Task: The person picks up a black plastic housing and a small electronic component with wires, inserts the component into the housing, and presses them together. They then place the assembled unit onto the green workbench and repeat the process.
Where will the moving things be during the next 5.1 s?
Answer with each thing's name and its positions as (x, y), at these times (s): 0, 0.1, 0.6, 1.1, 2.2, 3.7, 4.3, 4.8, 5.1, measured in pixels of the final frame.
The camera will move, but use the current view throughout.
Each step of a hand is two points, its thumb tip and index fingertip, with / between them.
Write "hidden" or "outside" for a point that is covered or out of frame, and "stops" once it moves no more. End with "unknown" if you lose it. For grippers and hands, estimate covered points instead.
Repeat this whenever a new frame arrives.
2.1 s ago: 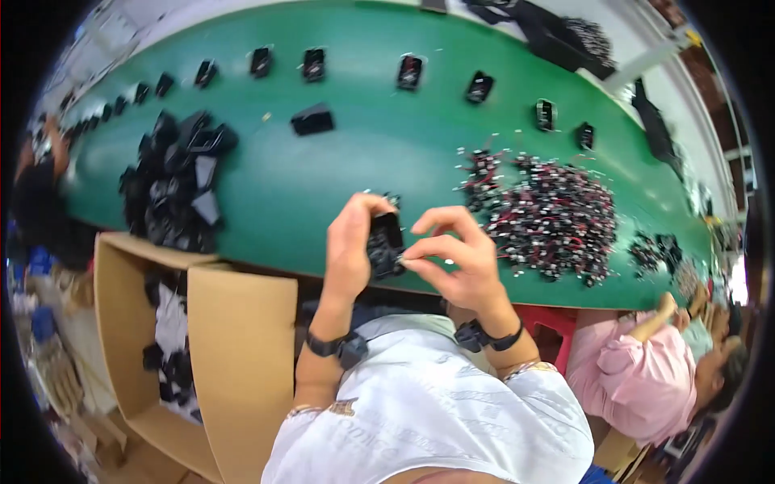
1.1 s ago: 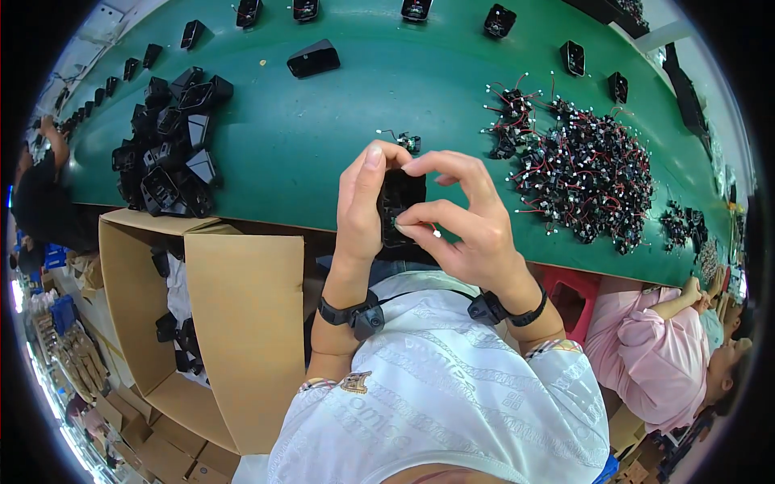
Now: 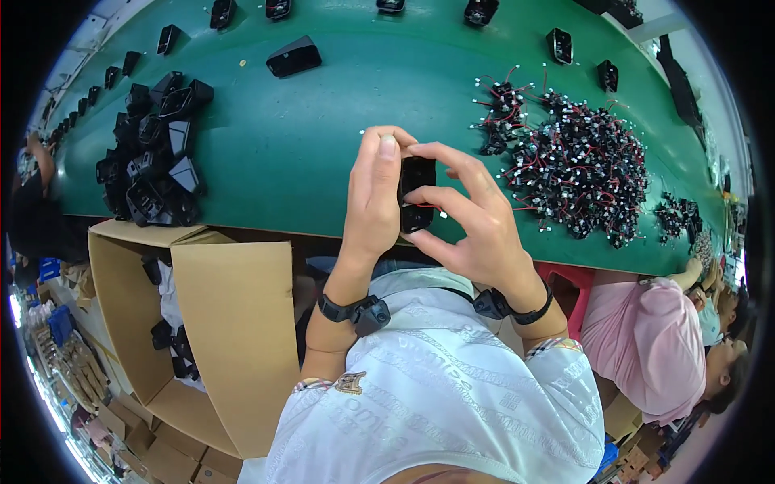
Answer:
black plastic housing: (417, 194) (426, 193) (647, 86) (634, 104) (626, 93) stops
black plastic housing: (293, 58) (293, 58) (293, 58) (293, 58) (318, 80) (384, 187) (375, 171) (378, 169) (364, 176)
small wired electronic component: (394, 142) (394, 142) (394, 142) (394, 142) (394, 142) (413, 144) (408, 155) (403, 164) (381, 172)
left hand: (380, 139)/(408, 144) (396, 140)/(418, 138) (330, 156)/(326, 142) (325, 155)/(324, 149) (338, 87)/(309, 68) (390, 142)/(412, 150) (406, 157)/(394, 148) (361, 141)/(383, 123) (339, 148)/(370, 135)
right hand: (417, 234)/(416, 203) (437, 227)/(439, 196) (645, 98)/(649, 84) (633, 118)/(637, 96) (426, 179)/(430, 144) (418, 149)/(418, 142) (415, 147)/(415, 148) (411, 160)/(414, 154) (392, 173)/(390, 164)

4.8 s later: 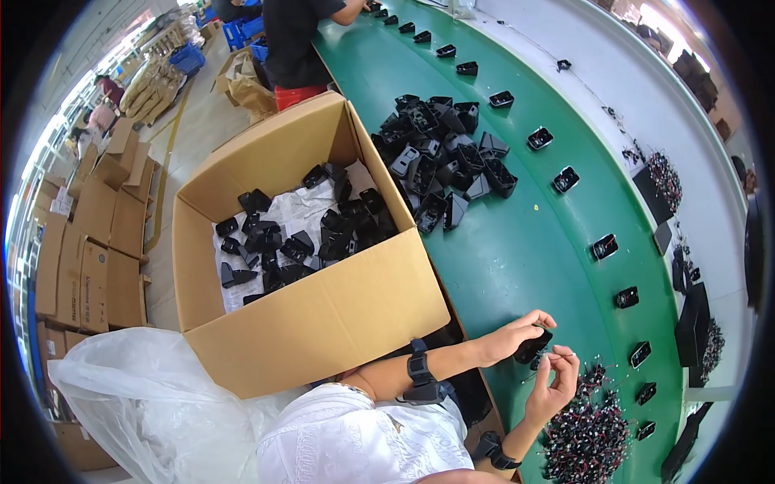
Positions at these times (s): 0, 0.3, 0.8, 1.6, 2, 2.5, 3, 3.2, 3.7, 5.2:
small wired electronic component: (542, 356) (539, 350) (520, 349) (533, 355) (520, 346) (520, 348) (511, 353) (513, 354) (518, 353) (517, 348)
left hand: (542, 325)/(554, 329) (538, 318)/(549, 328) (524, 315)/(541, 320) (523, 320)/(540, 321) (522, 321)/(540, 322) (522, 326)/(540, 328) (520, 318)/(540, 324) (523, 322)/(541, 327) stops
right hand: (545, 358)/(549, 357) (539, 355)/(545, 351) (517, 354)/(526, 353) (532, 359)/(538, 352) (518, 358)/(528, 348) (515, 359)/(527, 350) (509, 362)/(519, 358) (510, 361)/(519, 357) (510, 368)/(522, 358) (500, 368)/(519, 353)

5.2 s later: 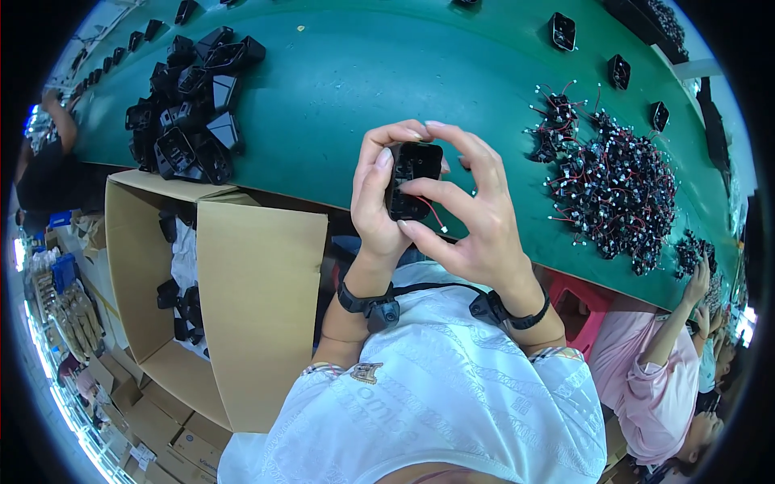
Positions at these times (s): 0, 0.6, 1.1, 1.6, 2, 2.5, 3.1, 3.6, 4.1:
black plastic housing: (414, 180) (432, 182) (464, 166) (453, 178) (455, 177) (459, 175) (461, 185) (482, 188) (492, 158)
small wired electronic component: (406, 189) (421, 193) hidden hidden hidden hidden hidden hidden hidden
left hand: (379, 155)/(410, 136) (394, 151)/(406, 134) (489, 209)/(474, 143) (471, 207)/(476, 166) (474, 205)/(476, 160) (478, 208)/(475, 157) (485, 222)/(477, 162) (501, 229)/(497, 165) (486, 175)/(493, 119)
right hand: (418, 223)/(415, 191) (431, 224)/(434, 188) (512, 181)/(459, 156) (495, 194)/(458, 178) (490, 189)/(459, 165) (484, 188)/(470, 151) (494, 188)/(473, 182) (514, 204)/(492, 159) (496, 193)/(518, 160)

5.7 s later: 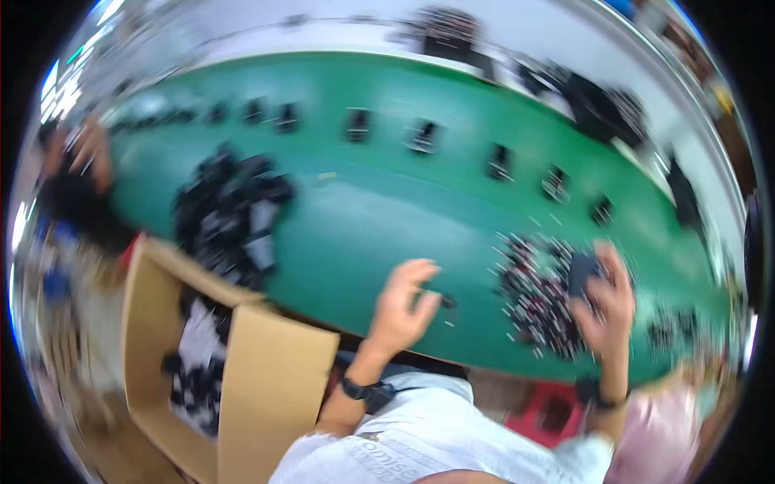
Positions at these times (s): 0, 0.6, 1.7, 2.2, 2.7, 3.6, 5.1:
black plastic housing: (586, 277) (614, 214) (610, 213) (606, 211) (604, 210) (520, 279) (515, 294)
left hand: (436, 300)/(438, 274) (410, 288)/(414, 276) (412, 289)/(415, 281) (412, 290)/(415, 283) (412, 289)/(416, 282) (509, 265)/(522, 248) (493, 290)/(487, 281)
right hand: (577, 307)/(587, 292) (612, 230)/(615, 223) (611, 225)/(611, 222) (609, 220)/(609, 218) (603, 225)/(605, 215) (538, 303)/(540, 282) (537, 321)/(519, 307)

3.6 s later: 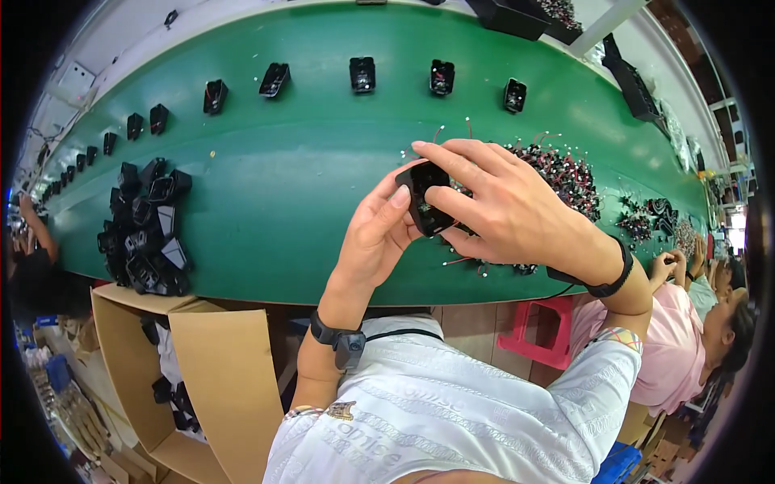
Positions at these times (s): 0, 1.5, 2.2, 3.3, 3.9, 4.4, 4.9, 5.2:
black plastic housing: (427, 197) (427, 214) (543, 106) (503, 106) stops
black plastic housing: hidden hidden hidden hidden hidden hidden (181, 225) (311, 126)
small wired electronic component: (356, 243) (356, 243) (356, 243) (356, 243) (374, 247) (356, 237) stops
left hand: (399, 185)/(422, 161) (380, 221)/(380, 211) (325, 238)/(321, 228) (308, 293)/(302, 279) (169, 385)/(162, 381) (143, 267)/(133, 262) (199, 221)/(184, 213) (314, 79)/(313, 135)
right hand: (456, 222)/(447, 196) (446, 248)/(424, 233) (544, 122)/(545, 110) (376, 269)/(370, 236) (355, 249)/(363, 239) (353, 241)/(352, 227) (355, 240)/(358, 230) (361, 235)/(359, 227)

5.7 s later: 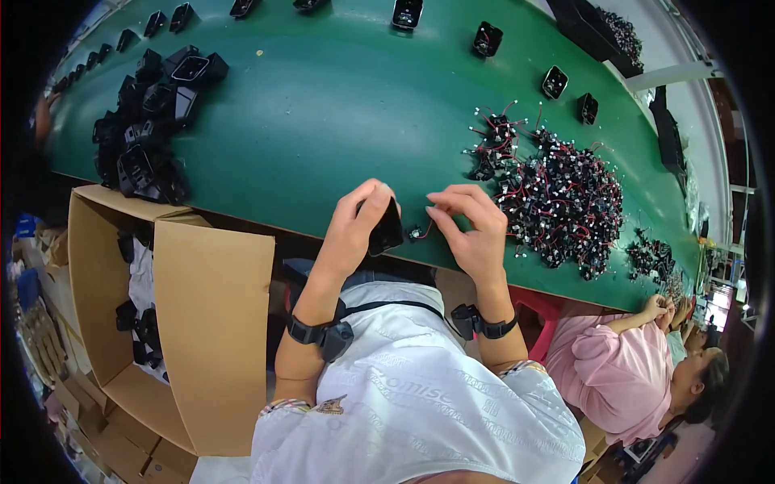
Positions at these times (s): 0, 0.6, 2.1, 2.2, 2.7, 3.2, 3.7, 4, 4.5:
black plastic housing: (384, 225) (384, 222) (362, 220) (367, 224) (377, 225) (383, 247) (395, 207) (376, 205) (373, 213)
small wired electronic component: (417, 232) (418, 231) (395, 231) (394, 244) (399, 242) (395, 260) (411, 207) (389, 211) (380, 228)
left hand: (388, 189)/(394, 209) (405, 222)/(409, 201) (384, 213)/(395, 205) (385, 215)/(396, 207) (361, 195)/(393, 203) (371, 204)/(400, 210) (396, 226)/(394, 178) (351, 206)/(374, 166) (342, 207)/(380, 172)
right hand: (434, 211)/(435, 196) (450, 206)/(468, 196) (412, 231)/(407, 217) (407, 244)/(402, 229) (403, 248)/(405, 237) (404, 259)/(403, 249) (412, 216)/(411, 208) (399, 216)/(405, 209) (393, 231)/(398, 224)

